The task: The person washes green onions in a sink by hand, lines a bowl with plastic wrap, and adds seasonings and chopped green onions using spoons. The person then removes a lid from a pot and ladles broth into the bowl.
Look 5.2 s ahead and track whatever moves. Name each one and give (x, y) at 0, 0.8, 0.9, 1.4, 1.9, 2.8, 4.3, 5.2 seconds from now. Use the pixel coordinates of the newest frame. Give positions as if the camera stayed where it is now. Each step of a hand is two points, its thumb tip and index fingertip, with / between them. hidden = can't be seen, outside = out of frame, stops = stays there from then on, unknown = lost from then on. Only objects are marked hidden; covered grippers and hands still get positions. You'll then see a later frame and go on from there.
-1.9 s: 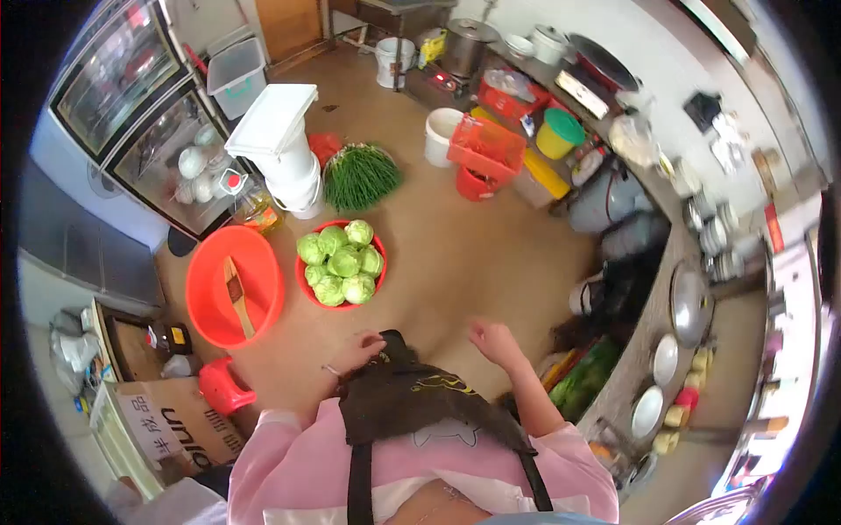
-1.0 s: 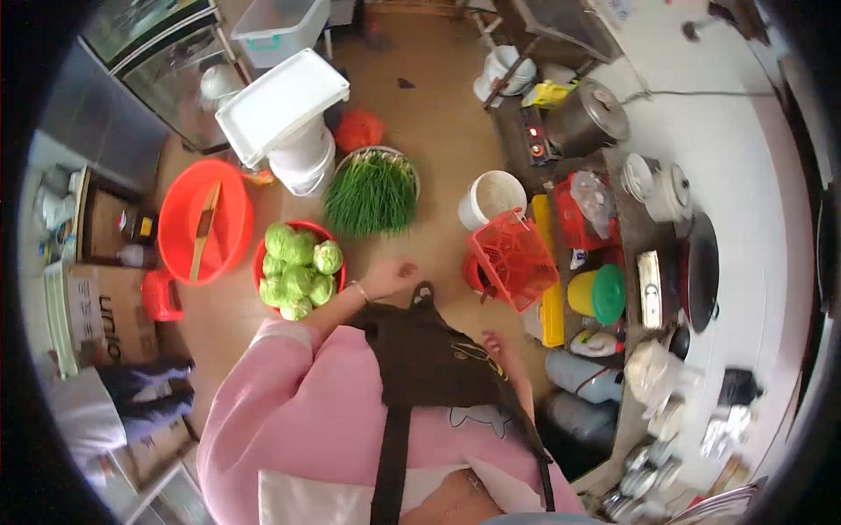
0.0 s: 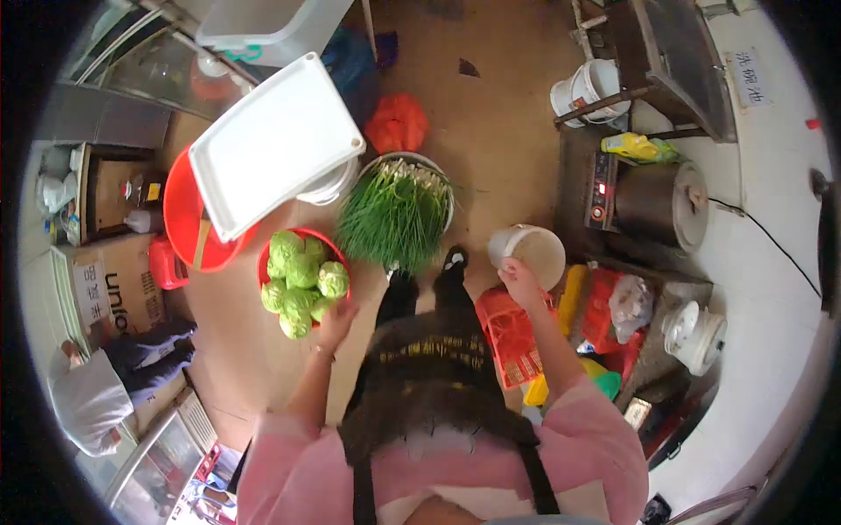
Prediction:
large metal basin of green onions: (399, 207) (399, 207) (399, 207) (399, 207) (399, 207) (402, 207) (491, 64) outside
single green onion: hidden (442, 178) (444, 173) (405, 188) (405, 188) (401, 199) hidden hidden
left hand: (356, 308)/(352, 305) (421, 283)/(411, 271) (421, 281)/(411, 269) (411, 190)/(399, 174) (367, 175)/(362, 173) (368, 175)/(359, 176) (436, 5)/(419, 19) outside
right hand: (499, 271)/(503, 260) (451, 186)/(455, 182) (454, 180)/(456, 178) (401, 217)/(405, 214) (455, 217)/(457, 217) (450, 216)/(447, 215) (562, 89)/(554, 92) outside

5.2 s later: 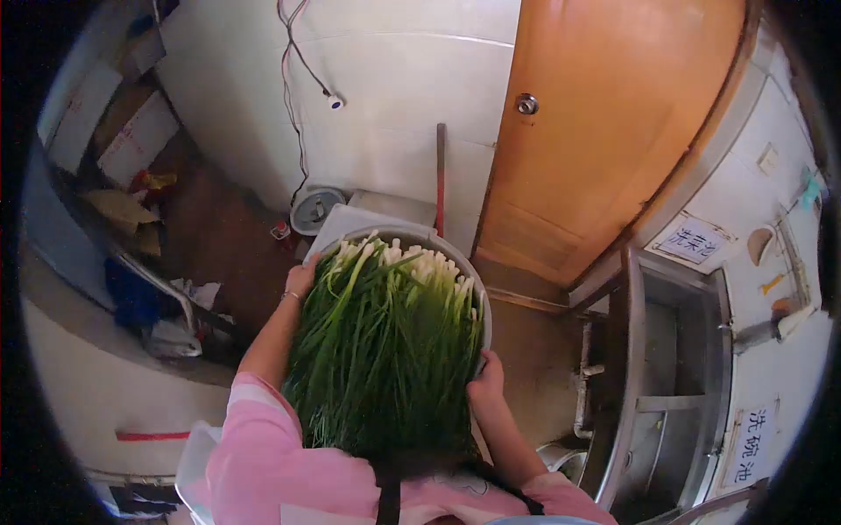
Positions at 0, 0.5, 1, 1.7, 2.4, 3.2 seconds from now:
large metal basin of green onions: (392, 328) (372, 239) (365, 245) (358, 222) (351, 227) (351, 227)
left hand: (316, 259)/(308, 275) (318, 207)/(316, 207) (312, 207)/(314, 197) (328, 178)/(330, 189) (326, 193)/(332, 190) (337, 177)/(342, 183)
right hand: (482, 351)/(472, 344) (434, 253)/(423, 252) (423, 265)/(420, 265) (415, 240)/(426, 234) (380, 206)/(386, 211) (351, 189)/(366, 205)

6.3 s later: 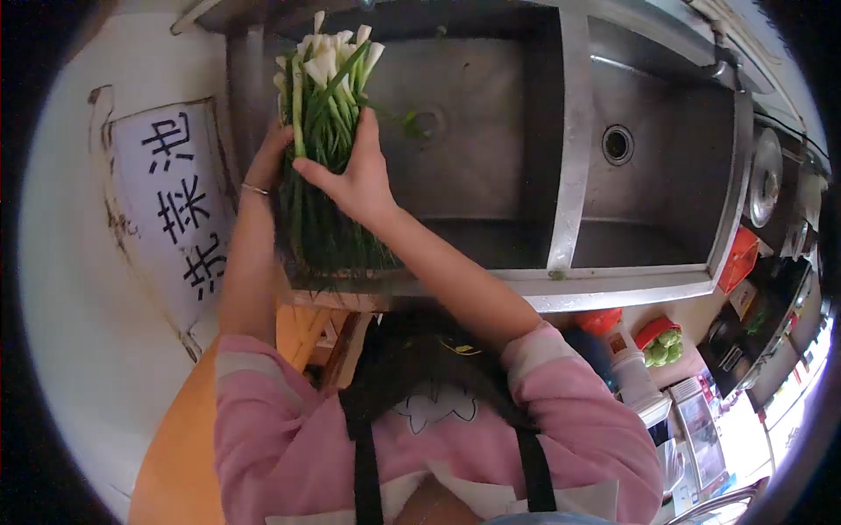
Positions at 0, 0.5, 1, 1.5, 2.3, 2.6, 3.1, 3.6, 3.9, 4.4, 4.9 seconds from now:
bunch of green onions: (328, 144) (361, 140) (359, 146) (386, 152) (410, 137) (412, 131) (411, 119) (400, 110) (394, 114) (393, 132) (390, 126)
small green vegetable scrap: hidden hidden hidden hidden (569, 61) (569, 61) (569, 61) (619, 132) (612, 110) hidden hidden
left hand: (294, 127)/(304, 106) (364, 133)/(328, 103) (366, 133)/(332, 111) (397, 152)/(367, 118) (421, 145)/(396, 110) (423, 142)/(398, 108) (425, 132)/(402, 99) (427, 131)/(405, 99) (404, 107)/(379, 83) (380, 119)/(354, 115) (371, 112)/(358, 104)
right hand: (302, 166)/(364, 103) (357, 172)/(363, 155) (432, 141)/(420, 145) (618, 166)/(606, 159) (665, 163)/(648, 158) (659, 175)/(651, 170) (592, 96)/(595, 85) (607, 151)/(615, 137) (634, 99)/(639, 91) (425, 94)/(449, 86) (433, 94)/(454, 84)

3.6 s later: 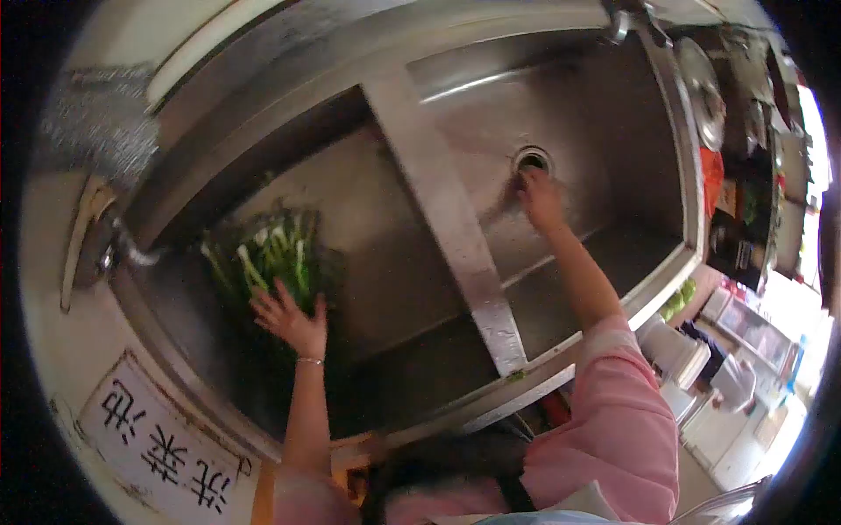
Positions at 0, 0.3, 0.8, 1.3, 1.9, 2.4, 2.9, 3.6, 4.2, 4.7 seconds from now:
bunch of green onions: (279, 294) (271, 309) (292, 303) (282, 304) (310, 304) (295, 286) (302, 285) (303, 272) (313, 275) (320, 276)
small green vegetable scrap: (530, 164) (495, 192) hidden hidden hidden hidden hidden hidden hidden hidden
left hand: (317, 297)/(277, 279) (277, 296)/(241, 283) (275, 291)/(253, 294) (262, 291)/(248, 286) (286, 255)/(268, 243) (283, 239)/(295, 228) (284, 256)/(286, 245) (265, 220)/(285, 215) (276, 229)/(286, 237) (289, 241)/(303, 251)
right hand: (525, 195)/(526, 173) (519, 163)/(523, 141) (299, 250)/(321, 221) (305, 249)/(321, 224) (336, 224)/(335, 225) (289, 256)/(301, 228) (331, 210)/(343, 205) (309, 222)/(321, 210) (321, 232)/(328, 206) (317, 240)/(330, 227)

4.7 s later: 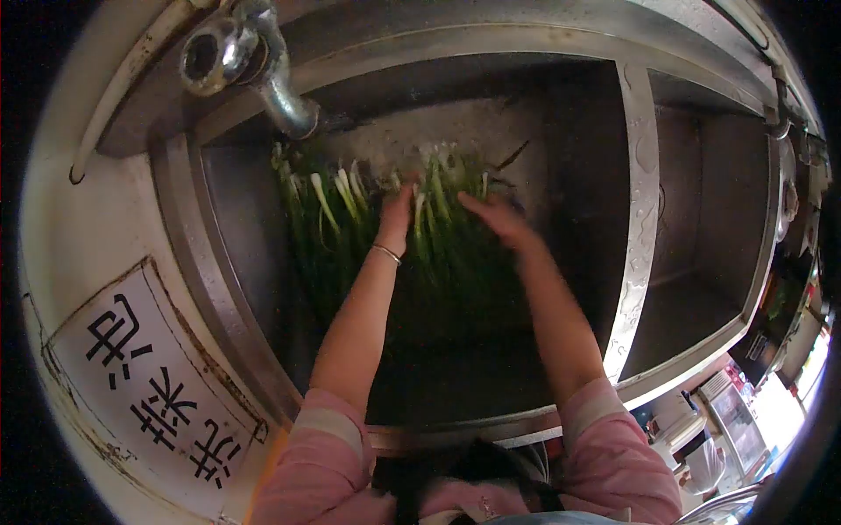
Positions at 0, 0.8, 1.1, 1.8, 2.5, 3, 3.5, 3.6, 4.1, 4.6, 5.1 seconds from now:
bunch of green onions: (440, 236) (438, 227) (439, 227) (437, 213) (451, 191) (453, 195) (452, 204) (450, 204) (449, 202) (438, 192) (459, 206)
left hand: (408, 185)/(413, 201) (394, 176)/(422, 172) (428, 201)/(421, 193) (376, 165)/(398, 155) (427, 139)/(441, 144) (452, 159)/(452, 141) (445, 159)/(433, 152) (445, 163)/(432, 153) (409, 134)/(421, 131) (410, 118)/(439, 120) (430, 177)/(419, 180)
right hand: (461, 194)/(465, 185) (443, 162)/(455, 150) (471, 165)/(488, 158) (480, 178)/(491, 161) (477, 145)/(475, 147) (478, 120)/(474, 119) (487, 125)/(490, 125) (479, 139)/(481, 135) (475, 130)/(487, 127) (429, 149)/(434, 117) (479, 181)/(505, 164)

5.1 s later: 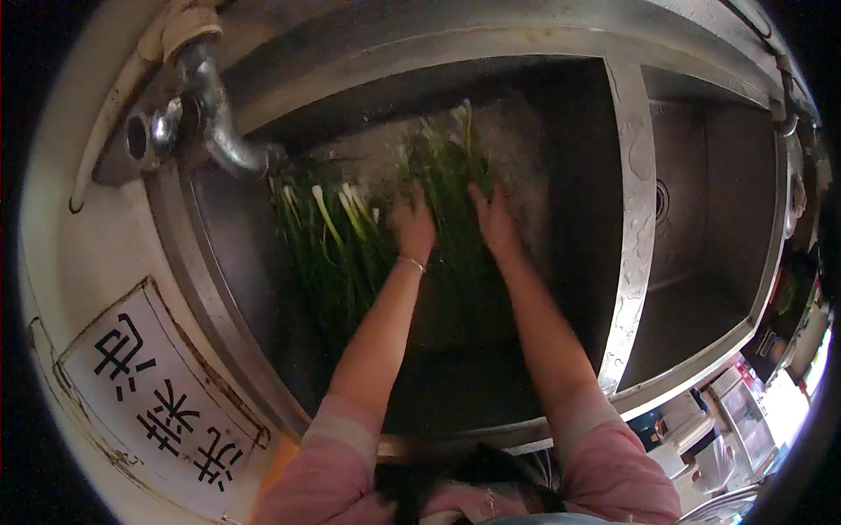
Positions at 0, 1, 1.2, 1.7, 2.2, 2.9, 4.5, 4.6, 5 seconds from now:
bunch of green onions: (451, 217) (458, 223) (453, 221) (454, 231) (463, 231) (437, 222) (452, 217) (449, 210) (495, 199)
left hand: (420, 188)/(411, 190) (415, 207)/(424, 201) (414, 194)/(417, 214) (409, 192)/(378, 172) (436, 194)/(406, 159) (427, 191)/(440, 181) (425, 171)/(412, 157) (373, 149)/(394, 144) (512, 222)/(493, 164)
right hand: (470, 190)/(498, 171) (499, 212)/(507, 192) (487, 196)/(516, 168) (490, 185)/(516, 154) (474, 174)/(493, 139) (435, 210)/(450, 184) (490, 173)/(510, 142) (495, 170)/(512, 144) (537, 222)/(553, 157)

